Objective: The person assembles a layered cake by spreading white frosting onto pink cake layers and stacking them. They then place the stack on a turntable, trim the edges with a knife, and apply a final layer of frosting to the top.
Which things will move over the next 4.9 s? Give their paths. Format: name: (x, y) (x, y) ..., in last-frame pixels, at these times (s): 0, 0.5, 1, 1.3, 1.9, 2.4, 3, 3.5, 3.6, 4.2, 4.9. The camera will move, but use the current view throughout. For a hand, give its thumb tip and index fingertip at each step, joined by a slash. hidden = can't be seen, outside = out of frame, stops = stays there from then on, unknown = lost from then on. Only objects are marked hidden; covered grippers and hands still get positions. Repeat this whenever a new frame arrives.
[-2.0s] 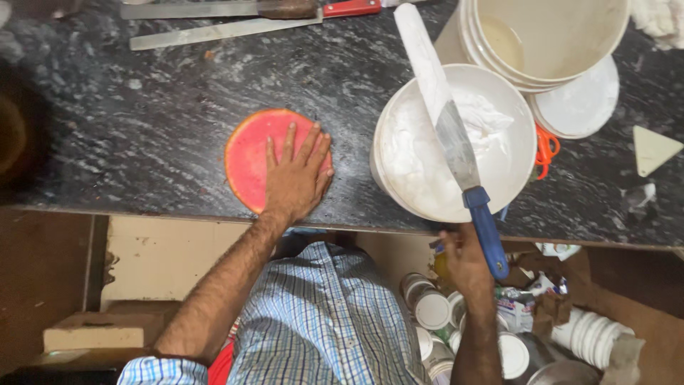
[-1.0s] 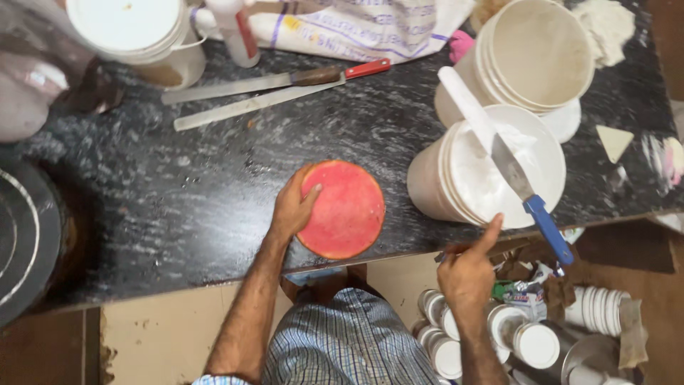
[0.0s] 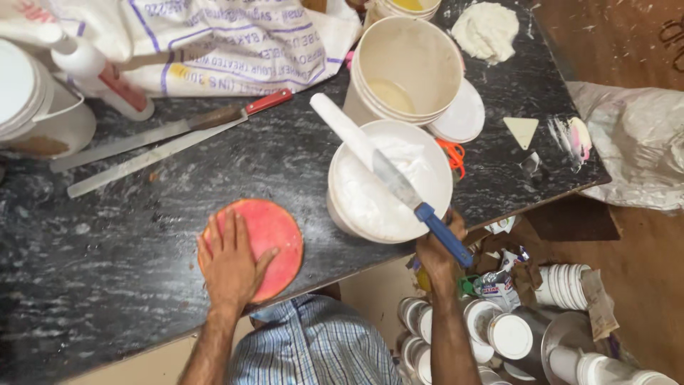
round pink cake: (252, 249) (252, 249) (252, 249) (252, 249) (252, 249) (252, 249) (241, 244) (236, 245) (229, 249) outside outside
long knife with brown wooden handle: (150, 137) (150, 137) (150, 137) (132, 141) (198, 140) (320, 244) (339, 254) (294, 277) (289, 280) (157, 287) (112, 283)
left hand: (281, 250)/(238, 213) (299, 290)/(257, 243) (188, 352)/(135, 330) outside outside (188, 298)/(173, 292) (213, 281)/(188, 278) (199, 272)/(187, 276) (190, 271)/(187, 272) outside outside
right hand: (413, 217)/(422, 208) (400, 199)/(422, 181) (266, 249)/(264, 237) (155, 160)/(140, 143) (214, 162)/(216, 161) (326, 278)/(328, 267) (342, 290)/(344, 266) (288, 301)/(282, 277) (283, 304)/(279, 280) (132, 327)/(113, 302) (89, 317)/(65, 297)

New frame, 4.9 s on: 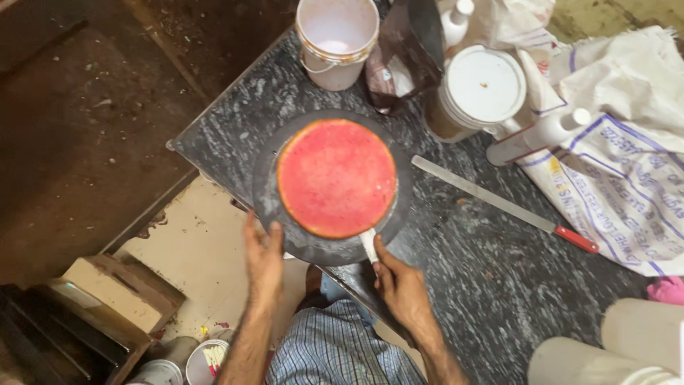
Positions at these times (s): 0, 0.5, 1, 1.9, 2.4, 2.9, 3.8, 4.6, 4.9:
round pink cake: (337, 178) (347, 199) (423, 268) (431, 279) (435, 269) (439, 278) (443, 272) stops
long knife with brown wooden handle: (369, 241) (496, 345) (530, 357) (516, 358) (521, 355) (511, 347) (492, 315) (494, 329) (493, 330)
round black cake turntable: (331, 187) (345, 208) (406, 263) (415, 274) (420, 265) (426, 272) (425, 266) stops
left hand: (277, 225)/(248, 209) (310, 255)/(270, 236) (355, 270)/(316, 238) (452, 294)/(435, 219) (433, 334)/(464, 277) (478, 284)/(482, 250) (471, 286)/(476, 251) (469, 273)/(472, 240) (471, 275)/(473, 241)
right hand: (380, 270)/(380, 243) outside/(501, 367) outside/(515, 357) outside/(501, 362) outside/(506, 363) outside/(490, 360) (461, 352)/(471, 324) outside/(475, 355) (461, 372)/(474, 338)

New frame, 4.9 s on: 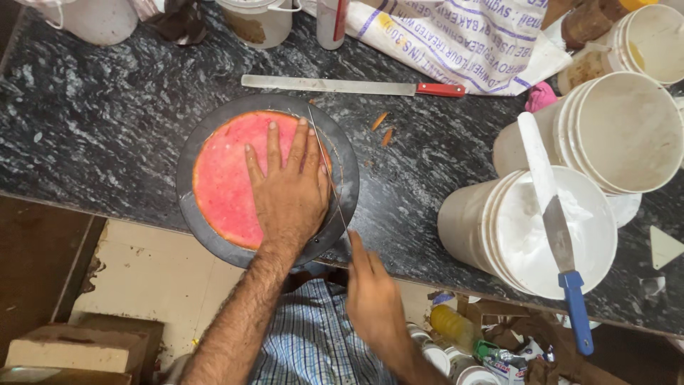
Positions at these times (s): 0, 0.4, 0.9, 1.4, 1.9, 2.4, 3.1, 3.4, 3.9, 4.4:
long knife with brown wooden handle: (341, 212) (339, 202) (363, 200) (338, 195) (343, 205) (339, 188) (363, 196) (342, 208) (336, 189) (345, 217)
right hand: (351, 264)/(353, 226) (351, 248)/(351, 216) (367, 262)/(369, 229) (350, 245)/(351, 212) (358, 253)/(359, 221) (349, 239)/(349, 203) (369, 261)/(371, 228) (350, 254)/(351, 218) (344, 247)/(346, 213) (355, 263)/(356, 227)

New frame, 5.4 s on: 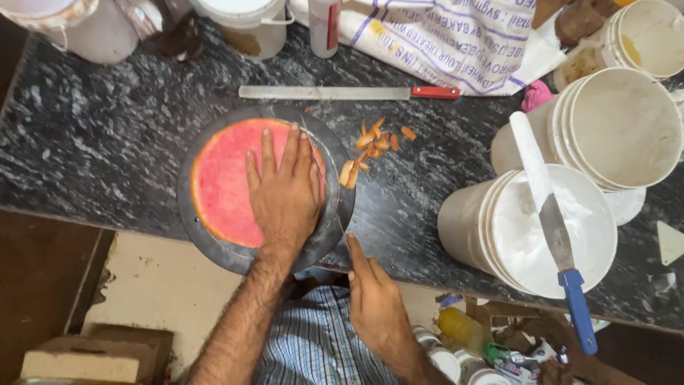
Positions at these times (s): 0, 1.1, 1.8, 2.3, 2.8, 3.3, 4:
long knife with brown wooden handle: (341, 219) (340, 218) (339, 208) (339, 208) (334, 188) (339, 217) (339, 214)
right hand: (355, 264)/(355, 227) (356, 265)/(357, 229) (346, 245)/(348, 210) (349, 256)/(351, 218) (342, 240)/(343, 206) (352, 262)/(353, 223) (346, 249)/(348, 214)

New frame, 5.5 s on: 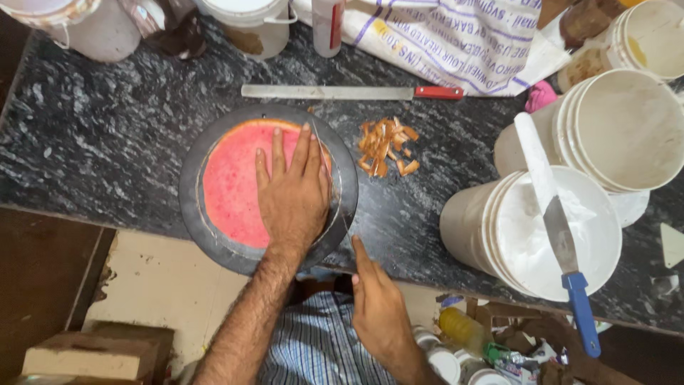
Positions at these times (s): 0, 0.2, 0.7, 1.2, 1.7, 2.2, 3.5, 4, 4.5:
long knife with brown wooden handle: (345, 221) (342, 201) (344, 215) (347, 216) (339, 193) (353, 220) (363, 207) (336, 194) (341, 217)
right hand: (357, 266)/(359, 227) (350, 245)/(351, 209) (351, 250)/(352, 215) (354, 258)/(354, 219) (349, 242)/(350, 207) (361, 249)/(363, 214) (366, 251)/(370, 217) (346, 246)/(347, 208) (350, 247)/(351, 213)

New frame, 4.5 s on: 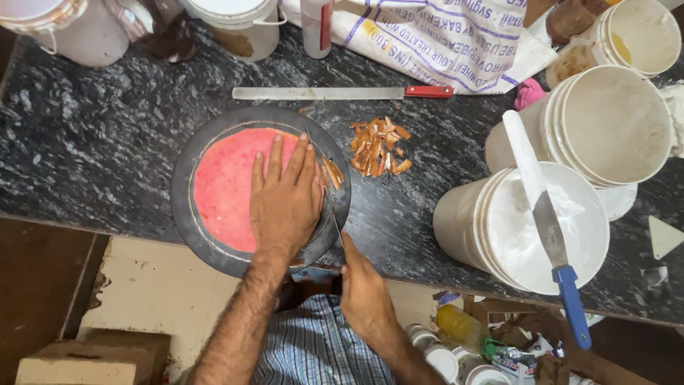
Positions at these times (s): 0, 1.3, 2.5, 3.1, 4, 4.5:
long knife with brown wooden handle: (337, 222) (361, 202) (378, 194) (340, 228) (356, 211) (408, 207)
left hand: (317, 177)/(309, 147) (319, 179)/(310, 151) (327, 185)/(307, 152) (316, 177)/(303, 150) (320, 182)/(313, 154) (187, 249)/(162, 239)
right hand: (346, 252)/(347, 218) (362, 255)/(365, 220) (379, 249)/(384, 216) (350, 277)/(352, 240) (368, 250)/(367, 217) (398, 241)/(412, 220)

